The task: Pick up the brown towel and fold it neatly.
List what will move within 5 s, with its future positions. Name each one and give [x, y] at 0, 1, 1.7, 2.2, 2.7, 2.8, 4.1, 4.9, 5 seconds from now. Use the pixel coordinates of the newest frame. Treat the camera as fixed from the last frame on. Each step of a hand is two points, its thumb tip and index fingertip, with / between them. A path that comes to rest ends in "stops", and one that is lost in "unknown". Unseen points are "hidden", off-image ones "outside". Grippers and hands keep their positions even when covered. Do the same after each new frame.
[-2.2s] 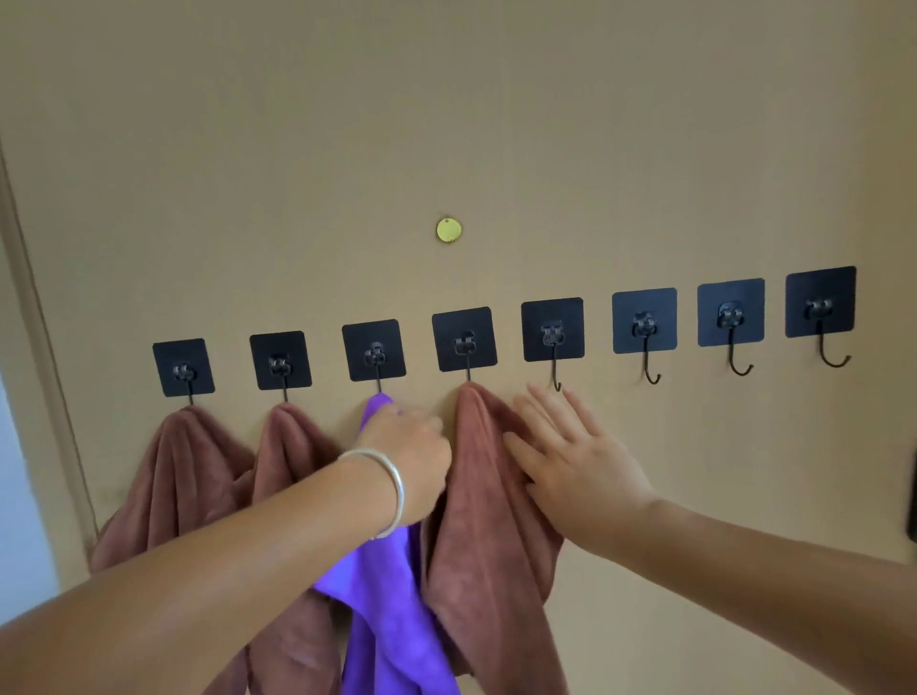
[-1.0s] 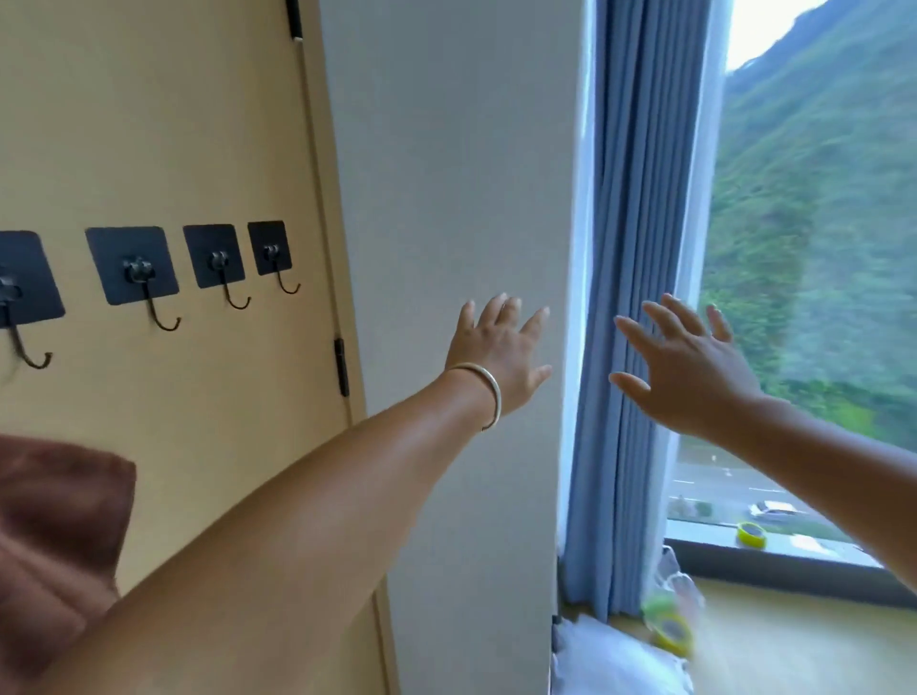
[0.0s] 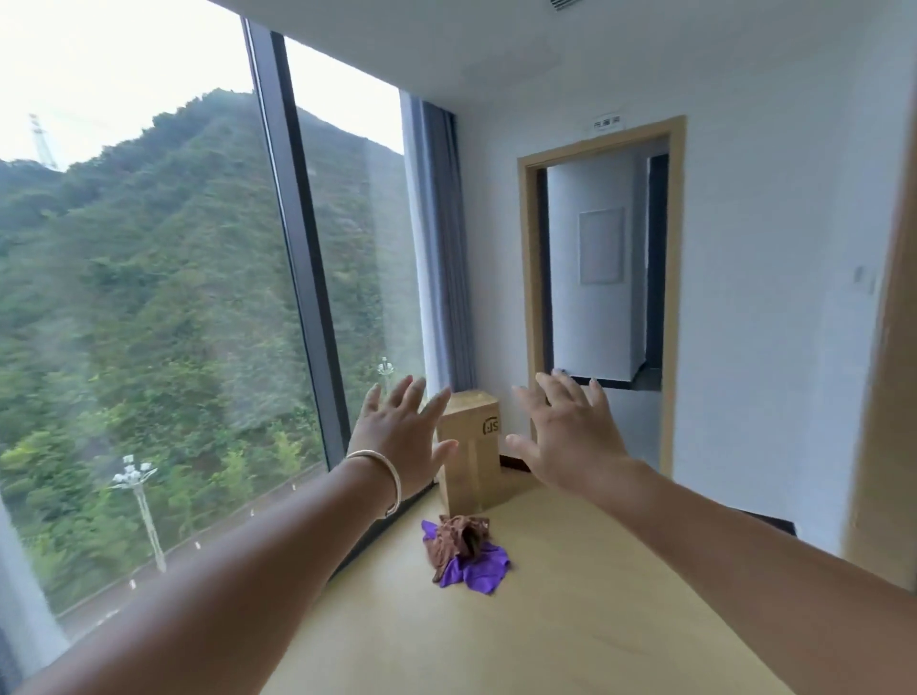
left hand: [463, 433]/[454, 375] [593, 349]/[590, 317] [605, 332]/[603, 308] [631, 320]/[626, 301] [638, 307]/[635, 290] [638, 300]/[635, 285] [526, 335]/[514, 327] [477, 435]/[463, 438] [480, 448]/[467, 453]
right hand: [512, 429]/[520, 377] [646, 348]/[657, 320] [640, 329]/[648, 310] [666, 315]/[672, 299] [666, 307]/[670, 294] [665, 302]/[670, 290] [545, 324]/[538, 317] [479, 412]/[469, 411] [479, 426]/[468, 426]

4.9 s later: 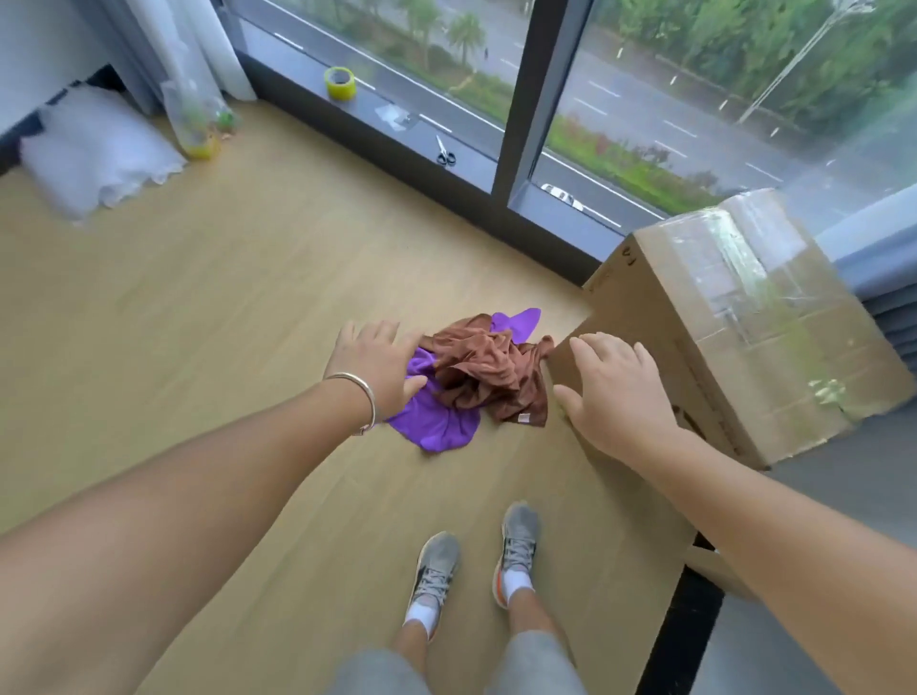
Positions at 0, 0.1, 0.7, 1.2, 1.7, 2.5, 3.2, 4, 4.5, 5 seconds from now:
brown towel: [487, 361] [487, 361] [487, 361] [475, 347] [455, 341] [223, 338] [303, 472] [336, 464] [296, 487] [242, 517]
left hand: [426, 370]/[420, 321] [421, 385]/[412, 343] [458, 387]/[454, 366] [456, 366]/[450, 350] [409, 349]/[410, 347] [119, 377]/[117, 381] [371, 561]/[363, 556] [343, 553]/[336, 534] [302, 534]/[296, 541] [147, 551]/[147, 549]
right hand: [559, 384]/[576, 341] [538, 387]/[550, 349] [496, 395]/[501, 378] [492, 369]/[490, 360] [478, 337]/[476, 336] [268, 296]/[255, 303] [380, 479]/[365, 471] [416, 488]/[408, 482] [314, 553]/[329, 526] [285, 479]/[293, 477]

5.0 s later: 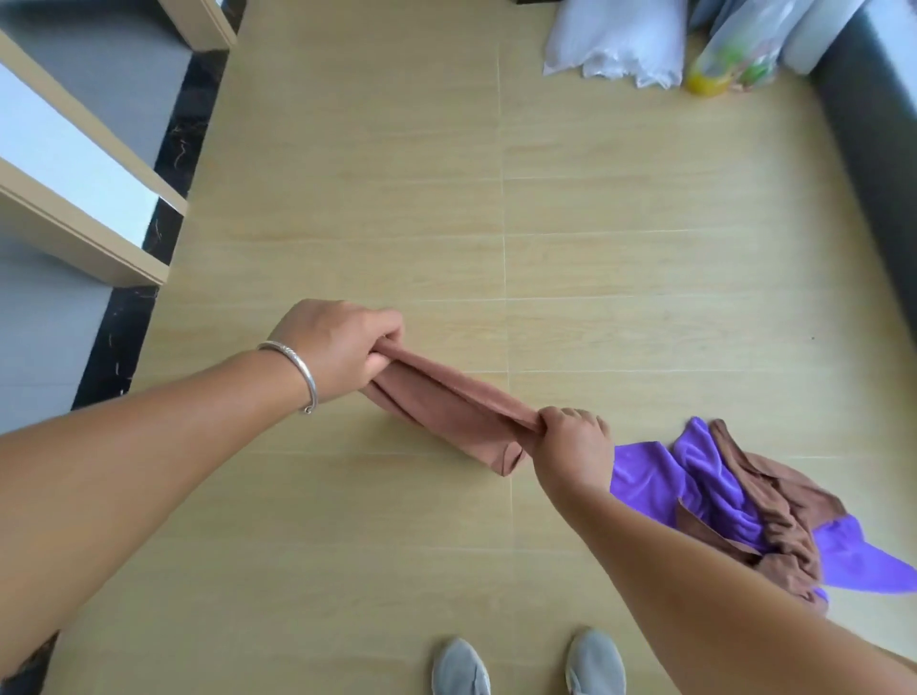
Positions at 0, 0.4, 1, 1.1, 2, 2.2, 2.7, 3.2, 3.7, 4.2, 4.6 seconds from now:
brown towel: [456, 411] [442, 338] [414, 149] [430, 187] [498, 534] [505, 527] [500, 515] [499, 502] [486, 430] [486, 432] [484, 408]
left hand: [391, 350]/[393, 348] [289, 265]/[293, 285] outside/[166, 26] [195, 125]/[211, 141] [405, 599]/[407, 597] [421, 532]/[419, 528] [431, 426]/[426, 427] [476, 491]/[469, 456] [472, 459]/[469, 427] [439, 497]/[440, 482] [423, 452]/[427, 428]
right hand: [527, 427]/[533, 435] [601, 273]/[574, 274] outside/[640, 15] [647, 91]/[644, 117] [631, 607]/[621, 608] [606, 533]/[614, 538] [559, 424]/[568, 418] [533, 492]/[531, 456] [515, 470]/[506, 437] [551, 495]/[533, 476] [551, 440]/[542, 423]

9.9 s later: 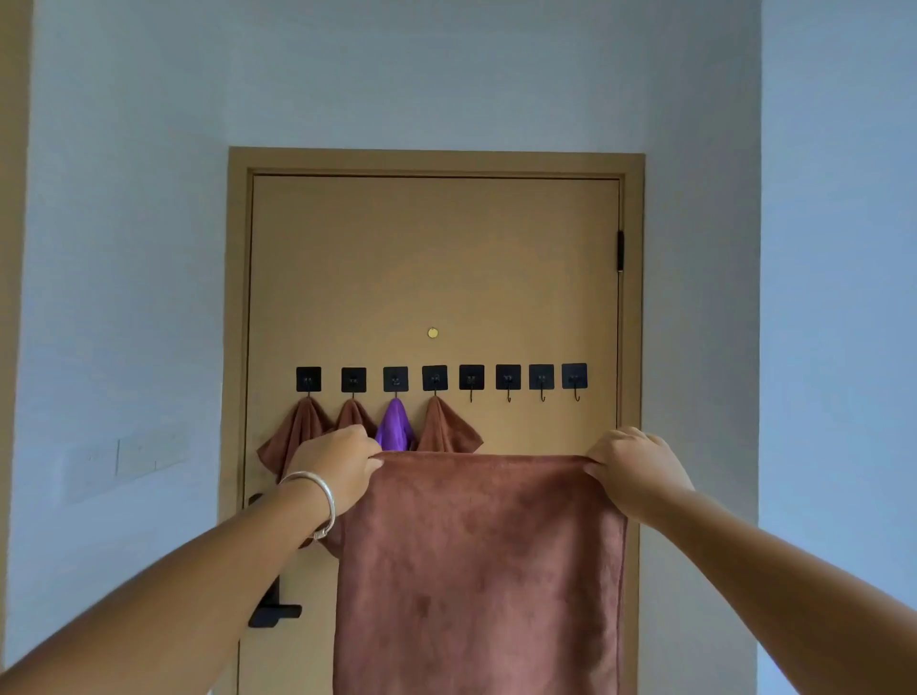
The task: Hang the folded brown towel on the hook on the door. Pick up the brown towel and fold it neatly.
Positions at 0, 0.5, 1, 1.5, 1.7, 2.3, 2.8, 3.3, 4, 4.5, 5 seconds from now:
brown towel: [480, 580] [444, 491] [468, 440] [474, 436] [470, 439] [471, 448] [481, 433] [481, 433] hidden hidden hidden
left hand: [381, 450]/[373, 473] [390, 416]/[385, 432] [404, 400]/[429, 395] [434, 393]/[452, 387] [444, 397]/[447, 404] [468, 452]/[468, 427] [489, 388]/[483, 387] [564, 404]/[566, 372] [698, 467]/[713, 411] outside unknown
right hand: [587, 456]/[586, 466] [534, 423]/[538, 433] [529, 399]/[509, 401] [504, 393]/[488, 386] [496, 403]/[492, 400] [483, 446]/[477, 428] [513, 408]/[507, 397] [586, 412]/[593, 383] [740, 492]/[776, 439] outside unknown

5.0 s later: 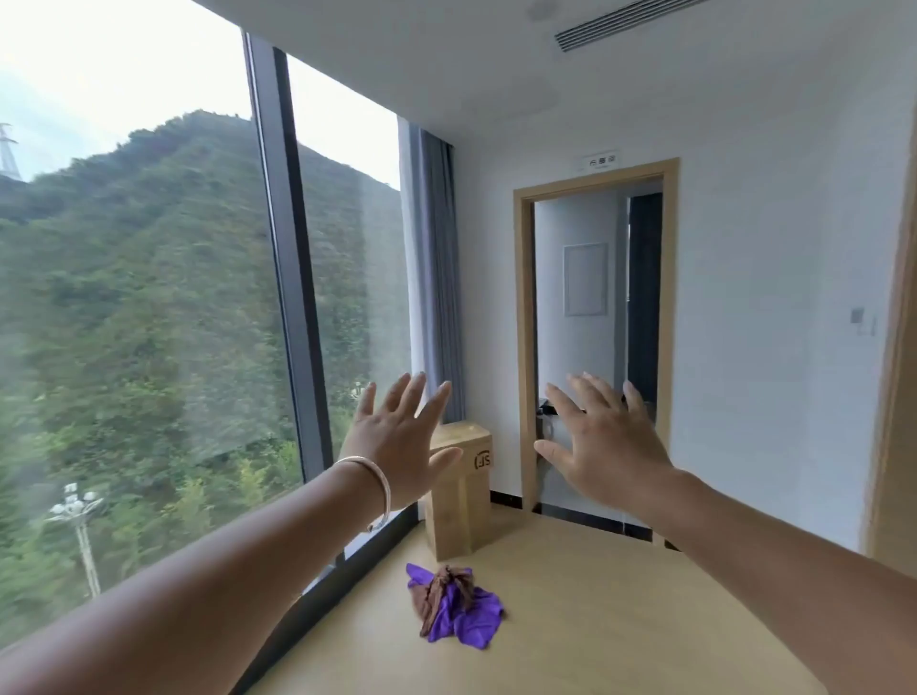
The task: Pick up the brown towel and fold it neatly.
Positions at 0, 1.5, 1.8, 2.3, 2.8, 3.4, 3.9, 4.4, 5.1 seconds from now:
left hand: [468, 441]/[454, 373] [591, 361]/[588, 333] [613, 344]/[609, 320] [631, 339]/[627, 319] [618, 326]/[614, 311] [553, 339]/[545, 327] [492, 381]/[478, 373] [468, 452]/[451, 453] [473, 568]/[457, 576]
right hand: [541, 435]/[553, 377] [630, 360]/[642, 337] [647, 344]/[656, 324] [658, 339]/[666, 323] [638, 331]/[643, 318] [566, 339]/[565, 329] [504, 376]/[494, 370] [477, 438]/[464, 437] [467, 545]/[455, 545]

